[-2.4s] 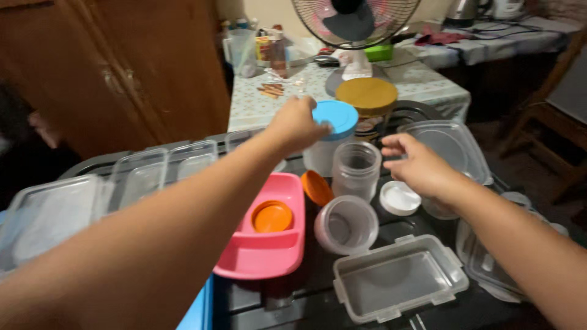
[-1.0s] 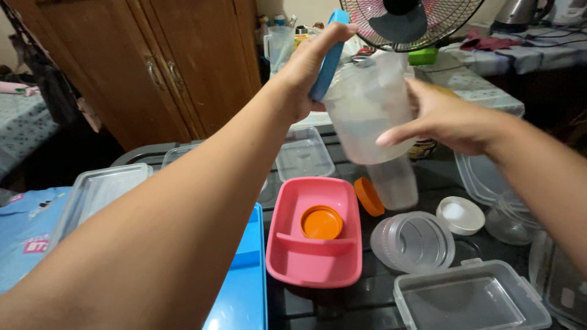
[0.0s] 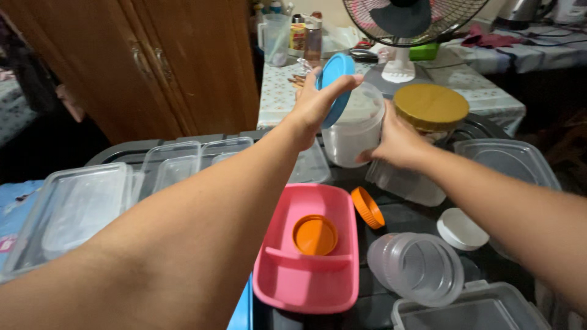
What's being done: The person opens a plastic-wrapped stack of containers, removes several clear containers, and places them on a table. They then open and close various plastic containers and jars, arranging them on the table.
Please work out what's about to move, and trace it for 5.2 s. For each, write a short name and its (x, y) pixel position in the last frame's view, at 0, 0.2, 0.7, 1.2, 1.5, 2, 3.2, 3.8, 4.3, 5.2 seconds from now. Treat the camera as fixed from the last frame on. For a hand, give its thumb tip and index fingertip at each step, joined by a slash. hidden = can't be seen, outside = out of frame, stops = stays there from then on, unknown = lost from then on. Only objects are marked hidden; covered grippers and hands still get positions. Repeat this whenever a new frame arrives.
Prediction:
round blue lid: (336, 84) (349, 99) (311, 142) (272, 157) stops
translucent round plastic tub: (354, 130) (357, 149) (358, 154) stops
gold jar lid: (430, 105) (430, 105) (430, 105) (430, 105) (441, 105) (467, 88) (447, 102) (431, 97) (435, 115) (415, 100)
labeled mayonnaise jar: (432, 138) (432, 138) (432, 138) (432, 138) (432, 138) (448, 133) (449, 145) (433, 149) (414, 138) (414, 138)
left hand: (357, 82)/(326, 68) (371, 100)/(330, 83) (316, 120)/(314, 131) (396, 107)/(372, 82) (445, 136)/(421, 65) (450, 125)/(453, 46) (434, 141)/(451, 63) (473, 102)/(424, 74) (453, 150)/(425, 81) (395, 127)/(359, 77)
right hand: (359, 162)/(377, 98) (361, 175)/(374, 121) (432, 135)/(439, 125) (448, 136)/(448, 128) (439, 161)/(438, 138) (434, 151)/(459, 98) (429, 155)/(482, 98) (417, 159)/(458, 124) (444, 166)/(465, 147) (465, 130)/(475, 107)

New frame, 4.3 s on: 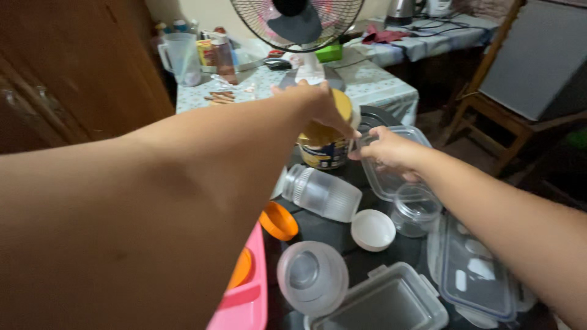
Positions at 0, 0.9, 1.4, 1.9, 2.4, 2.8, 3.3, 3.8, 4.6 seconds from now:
gold jar lid: (330, 112) (306, 102) stops
left hand: (352, 141)/(319, 82) (279, 135)/(239, 91) outside outside outside outside outside outside outside
right hand: (352, 157)/(370, 134) (346, 124)/(354, 101) (133, 315)/(132, 289) outside outside outside outside/(24, 284) outside outside

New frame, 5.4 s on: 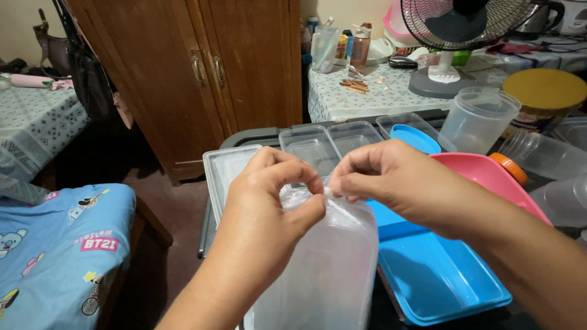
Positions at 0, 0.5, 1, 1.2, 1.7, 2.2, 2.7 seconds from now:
left hand: (323, 202)/(315, 194) (321, 204)/(312, 199) (319, 193)/(312, 195) (315, 180)/(308, 183) (312, 170)/(310, 185) (320, 190)/(310, 190) (341, 208)/(319, 201)
right hand: (333, 186)/(332, 199) (332, 187)/(340, 184) (336, 189)/(333, 196) (327, 206)/(332, 202) (315, 210)/(347, 194) (340, 177)/(351, 192) (351, 192)/(354, 191)

